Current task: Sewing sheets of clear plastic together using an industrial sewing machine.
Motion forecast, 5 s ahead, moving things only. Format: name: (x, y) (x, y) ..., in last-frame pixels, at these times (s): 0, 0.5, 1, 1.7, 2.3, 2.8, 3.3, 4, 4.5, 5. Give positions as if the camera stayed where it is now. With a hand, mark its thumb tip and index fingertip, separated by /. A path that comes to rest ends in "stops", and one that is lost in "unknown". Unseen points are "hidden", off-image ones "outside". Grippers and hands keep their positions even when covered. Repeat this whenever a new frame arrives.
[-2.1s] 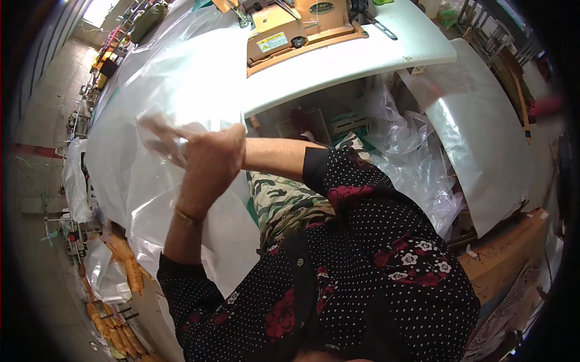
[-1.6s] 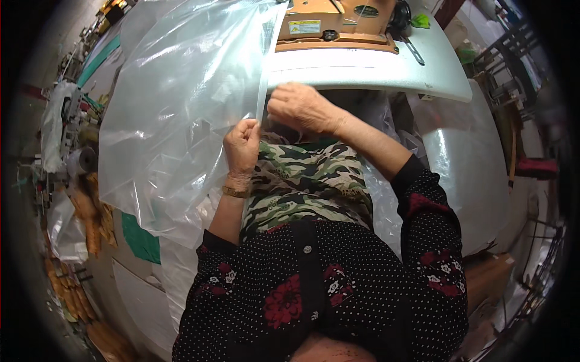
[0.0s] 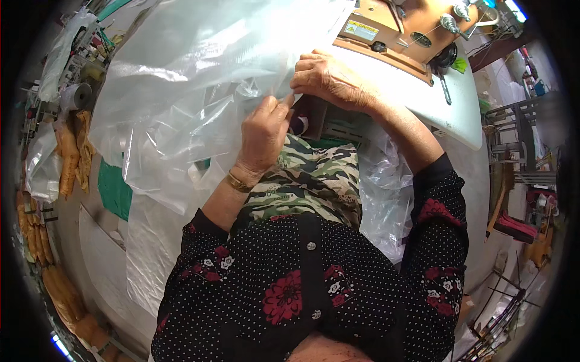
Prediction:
large clear plastic sheet: (204, 95) (217, 57) (232, 50) (233, 31) (234, 37) (227, 26) (228, 24) (244, 50) (223, 60) (221, 44)
left hand: (282, 114)/(291, 94) (282, 110)/(290, 99) (304, 115)/(315, 106) (336, 27)/(340, 21) (325, 53)/(331, 42) (335, 35)/(336, 28) (344, 30)/(339, 30) outside (230, 29)/(216, 36) (227, 33)/(218, 42)
right hand: (298, 90)/(299, 84) (318, 68)/(331, 53) (331, 34)/(341, 21) (344, 22)/(345, 10) (345, 23)/(345, 11) (345, 24)/(347, 11) (346, 22)/(351, 10) (349, 24)/(348, 11) (354, 16)/outside outside

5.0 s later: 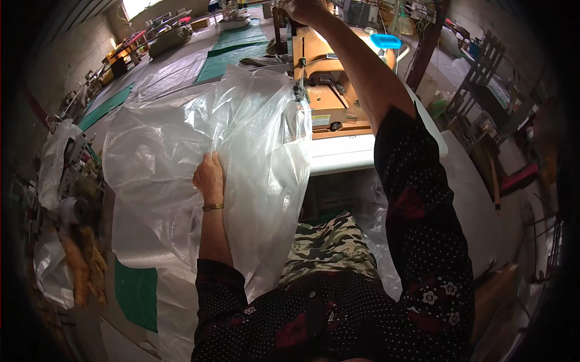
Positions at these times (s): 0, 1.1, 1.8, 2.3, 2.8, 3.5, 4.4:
large clear plastic sheet: (213, 163) (212, 176) (208, 182) (211, 197) (209, 218) (219, 215) (235, 181)
left hand: (215, 153)/(210, 162) (197, 165)/(194, 170) (311, 220)/(306, 193) (282, 245)/(279, 231) (129, 247)/(122, 236) (179, 328)/(179, 326) (228, 176)/(236, 156)
right hand: (286, 5)/(292, 5) (291, 50)/(292, 32) (271, 249)/(256, 236) (298, 219)/(292, 215) (318, 230)/(318, 230) (342, 226)/(345, 227) (321, 237)/(317, 236)

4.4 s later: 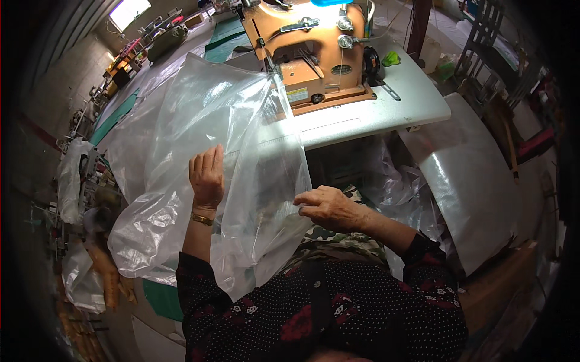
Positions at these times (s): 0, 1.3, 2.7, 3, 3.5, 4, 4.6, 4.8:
large clear plastic sheet: (217, 167) (205, 174) (205, 157) (203, 151) (187, 156) (189, 158) (176, 179) (180, 182)
left hand: (213, 163)/(217, 144) (263, 150)/(260, 157) (247, 147)/(251, 151) (237, 145)/(235, 150) (255, 144)/(252, 141) (265, 163)/(266, 165) (252, 167)/(250, 167) (258, 167)/(257, 167)
right hand: (309, 215)/(306, 214) (290, 209)/(285, 204) (247, 213)/(249, 209) (259, 174)/(258, 148) (195, 180)/(191, 171) (215, 198)/(212, 191) (263, 195)/(264, 190) (275, 112)/(266, 106)

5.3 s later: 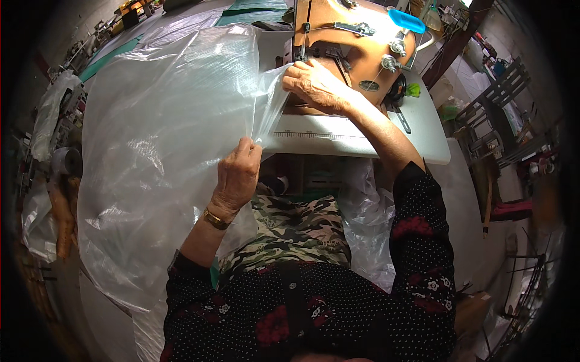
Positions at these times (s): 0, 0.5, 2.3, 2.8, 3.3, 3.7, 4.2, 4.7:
large clear plastic sheet: (168, 154) (172, 154) (170, 150) (170, 155) (179, 159) (178, 154) (183, 151) (176, 146)
left hand: (254, 156)/(258, 148) (257, 164)/(270, 138) (252, 147)/(267, 126) (262, 138)/(269, 115) (275, 143)/(282, 128) (281, 147)/(285, 132) (300, 148)/(302, 134) (293, 147)/(299, 134)
right hand: (294, 90)/(290, 87) (286, 83)/(286, 82) (300, 89)/(293, 82) (291, 83)/(293, 80) (295, 82)/(291, 75) (298, 85)/(307, 71) (297, 90)/(301, 75) (294, 22)/(306, 17)

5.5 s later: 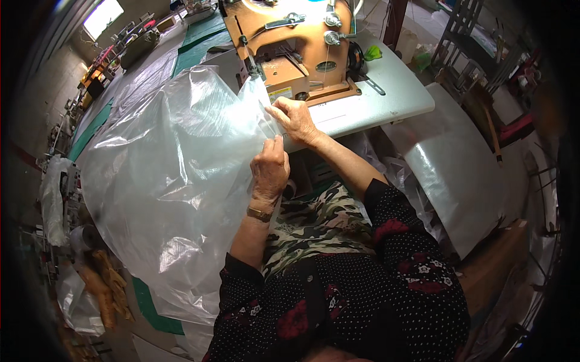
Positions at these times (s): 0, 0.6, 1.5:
large clear plastic sheet: (181, 186) (179, 168) (180, 201)
left hand: (280, 152)/(280, 138) (262, 101)/(262, 93) (249, 221)/(241, 211)
right hand: (266, 112)/(275, 114) (272, 106)/(277, 109) (249, 217)/(258, 215)

